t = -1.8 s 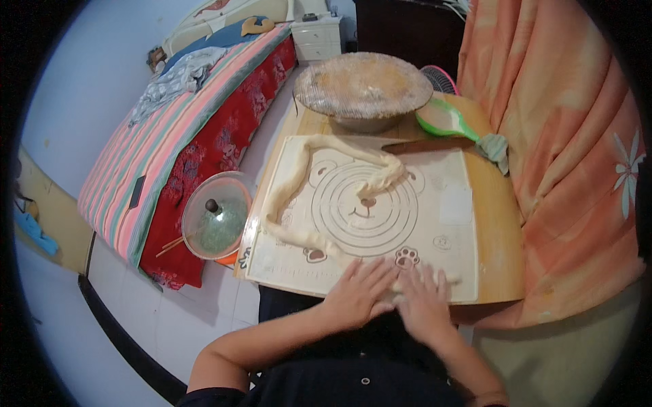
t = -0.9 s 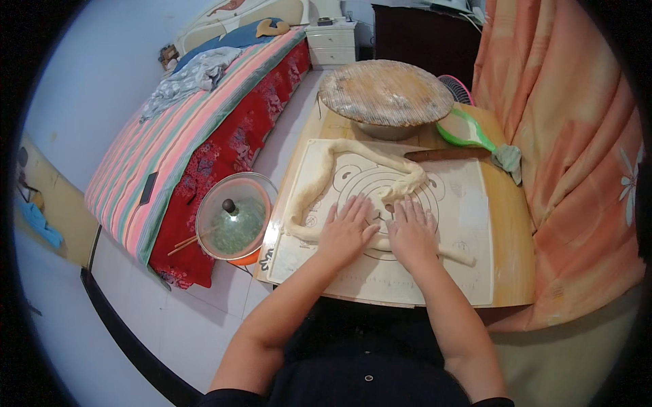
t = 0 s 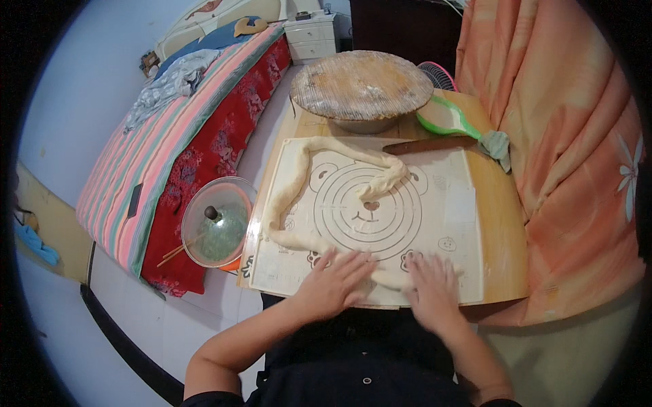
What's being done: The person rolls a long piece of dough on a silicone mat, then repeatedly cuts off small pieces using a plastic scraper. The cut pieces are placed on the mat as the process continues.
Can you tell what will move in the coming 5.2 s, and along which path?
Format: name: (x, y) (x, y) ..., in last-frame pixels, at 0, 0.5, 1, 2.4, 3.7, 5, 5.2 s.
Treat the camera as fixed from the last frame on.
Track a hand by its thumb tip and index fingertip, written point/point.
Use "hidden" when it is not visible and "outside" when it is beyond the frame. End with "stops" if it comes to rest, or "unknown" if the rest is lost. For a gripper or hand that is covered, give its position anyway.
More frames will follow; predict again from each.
left hand: (365, 294)/(373, 262) (375, 281)/(383, 242) (389, 267)/(393, 251) (349, 301)/(353, 266) (394, 231)/(383, 201) (382, 228)/(373, 203) (346, 239)/(337, 214)
right hand: (406, 292)/(412, 259) (423, 280)/(430, 254) (433, 274)/(443, 262) (368, 296)/(370, 266) (414, 223)/(427, 198) (408, 220)/(420, 195) (355, 241)/(364, 211)

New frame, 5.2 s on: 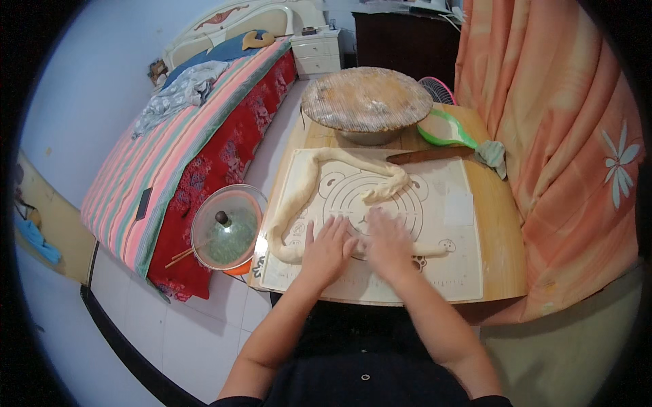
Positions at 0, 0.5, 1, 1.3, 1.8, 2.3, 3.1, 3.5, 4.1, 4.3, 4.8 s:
long dough rope: (278, 224) (280, 224) (282, 219) (299, 223) (293, 222) (283, 220) (282, 222) (282, 223) (288, 221) stops
left hand: (352, 242)/(345, 220) (348, 263)/(344, 237) (317, 261)/(315, 237) (342, 281)/(350, 257) (302, 259)/(311, 246) (313, 262)/(319, 237) (339, 261)/(348, 242) (435, 256)/(434, 228) (446, 248)/(443, 233) (435, 244)/(432, 232) (419, 255)/(426, 237)
right hand: (361, 244)/(369, 217) (368, 255)/(375, 227) (372, 258)/(375, 231) (414, 263)/(412, 243) (332, 271)/(327, 250) (404, 265)/(402, 250) (453, 262)/(450, 246) (447, 231)/(439, 229) (464, 226)/(439, 213) (453, 208)/(466, 200) (448, 210)/(475, 182)

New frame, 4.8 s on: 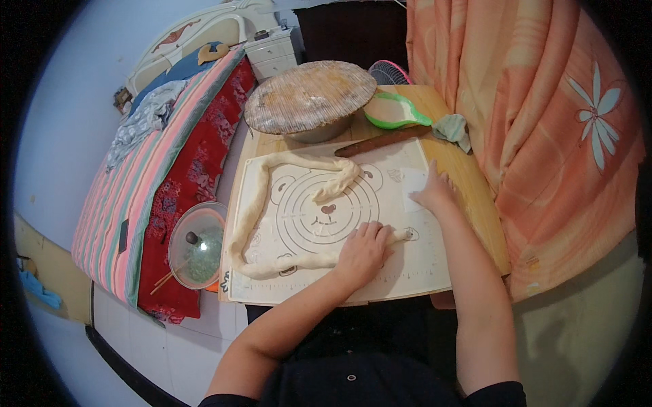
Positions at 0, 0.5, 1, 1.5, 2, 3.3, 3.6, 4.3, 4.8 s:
white plastic scraper: (417, 188) (415, 186) (441, 215) (415, 223) (413, 229) (396, 218) (383, 213) (388, 234) (394, 218)
left hand: (383, 248)/(388, 228) (389, 257)/(390, 239) (394, 249)/(393, 229) (395, 251)/(397, 233) (393, 252)/(390, 244) (384, 237)/(377, 232) (381, 242)/(378, 234) (377, 256)/(373, 247) (366, 252)/(364, 237)
right hand: (412, 196)/(438, 161) (406, 198)/(433, 159) (444, 213)/(451, 201) (416, 233)/(424, 231) (417, 236)/(427, 233) (399, 223)/(411, 222) (391, 215)/(401, 213) (393, 240)/(403, 233) (396, 215)/(408, 214)

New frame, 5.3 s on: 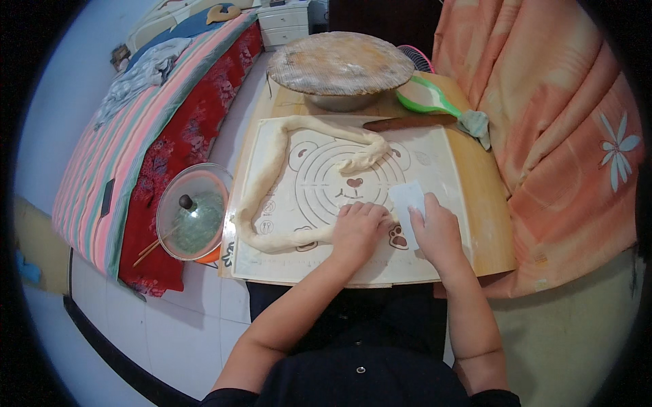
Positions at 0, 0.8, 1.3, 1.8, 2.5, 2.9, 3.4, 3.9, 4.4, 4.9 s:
long dough rope: (248, 209) (244, 211) (245, 212) (248, 209) (254, 201) (255, 199) (262, 186) (258, 195) (258, 195) (248, 210)
white plastic scraper: (407, 208) (405, 217) (390, 210) (471, 197) (460, 182) (463, 180) (448, 175) (441, 172) (443, 169) (452, 168)
small dough piece: hidden hidden hidden (407, 218) (419, 178) (424, 168) stops
small dough piece: hidden hidden hidden (390, 209) (402, 168) stops
left hand: (386, 224)/(383, 214) (378, 236)/(377, 228) (377, 241)/(376, 232) (377, 244)/(381, 231) (400, 207)/(413, 196) (383, 163)/(387, 155) (367, 175)/(370, 171) (403, 109)/(403, 107) (393, 188)/(394, 188) (360, 214)/(355, 203)
right hand: (411, 208)/(423, 209) (409, 217)/(420, 217) (389, 217)/(399, 214) (478, 191)/(475, 185) (468, 177)/(465, 174) (470, 178)/(468, 175) (455, 170)/(460, 158) (449, 174)/(451, 161) (456, 167)/(459, 156) (392, 192)/(365, 197)

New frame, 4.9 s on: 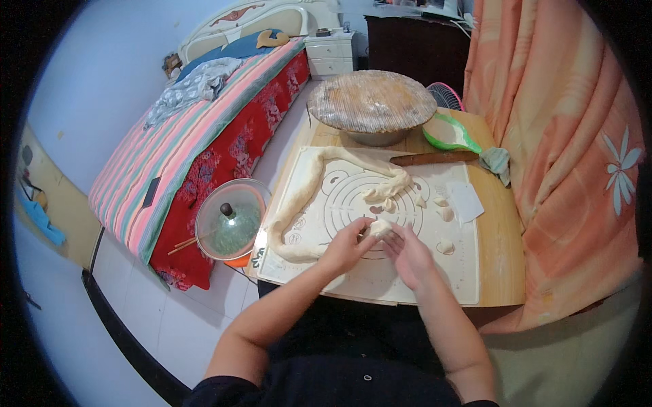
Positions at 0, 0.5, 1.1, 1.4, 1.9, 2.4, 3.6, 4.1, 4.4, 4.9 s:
long dough rope: (280, 222) (278, 218) (280, 217) (279, 217) (281, 219) (285, 216) (289, 213) stops
left hand: (377, 238)/(375, 229) (387, 214)/(381, 196) (387, 200)/(385, 184) (382, 196)/(377, 183) (388, 203)/(374, 175) (389, 243)/(388, 216) (341, 233)/(335, 207) (342, 224)/(336, 201) (336, 273)/(343, 245) (315, 246)/(316, 222)
right hand: (409, 221)/(386, 224) (406, 193)/(382, 187) (410, 187)/(385, 182) (403, 193)/(374, 191) (409, 203)/(393, 203) (431, 209)/(395, 195) (342, 242)/(354, 216) (358, 230)/(370, 206) (372, 292)/(378, 260) (399, 257)/(408, 232)

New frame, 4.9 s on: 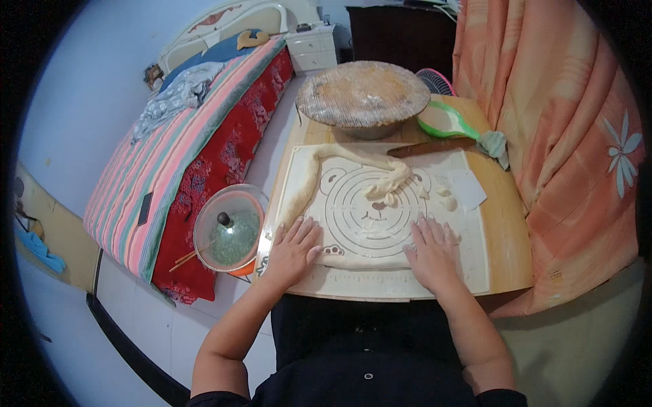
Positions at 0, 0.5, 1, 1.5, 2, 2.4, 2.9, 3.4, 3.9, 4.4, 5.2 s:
long dough rope: (288, 214) (285, 223) (283, 223) (284, 220) (286, 219) (286, 221) (289, 217) (284, 216) (284, 216) (287, 220) (296, 229)
small dough piece: (451, 237) (451, 237) (451, 237) (451, 237) (451, 237) (451, 237) (451, 237) (448, 236) (441, 231) (435, 227) (435, 227)
small dough piece: (448, 203) (448, 203) (448, 203) (448, 203) (448, 203) (448, 203) (448, 203) (448, 203) (442, 180) stops
small dough piece: (443, 191) (443, 191) (443, 191) (443, 191) (443, 191) (443, 191) (443, 191) (443, 191) (436, 176) (437, 168) (437, 168)
left hand: (319, 250)/(317, 225) (412, 265)/(400, 231) (401, 246)/(394, 214) (396, 230)/(390, 204) (387, 233)/(379, 205) (391, 288)/(390, 254) (369, 293)/(370, 257) (389, 215)/(394, 200) (415, 199)/(422, 187) (386, 298)/(394, 263) (302, 220)/(285, 193)
right hand: (406, 252)/(412, 226) (413, 261)/(418, 233) (408, 248)/(416, 222) (402, 235)/(410, 210) (407, 229)/(416, 203) (401, 281)/(403, 252) (398, 304)/(402, 271) (447, 244)/(453, 219) (437, 211)/(435, 197) (397, 304)/(405, 267) (452, 269)/(453, 257)

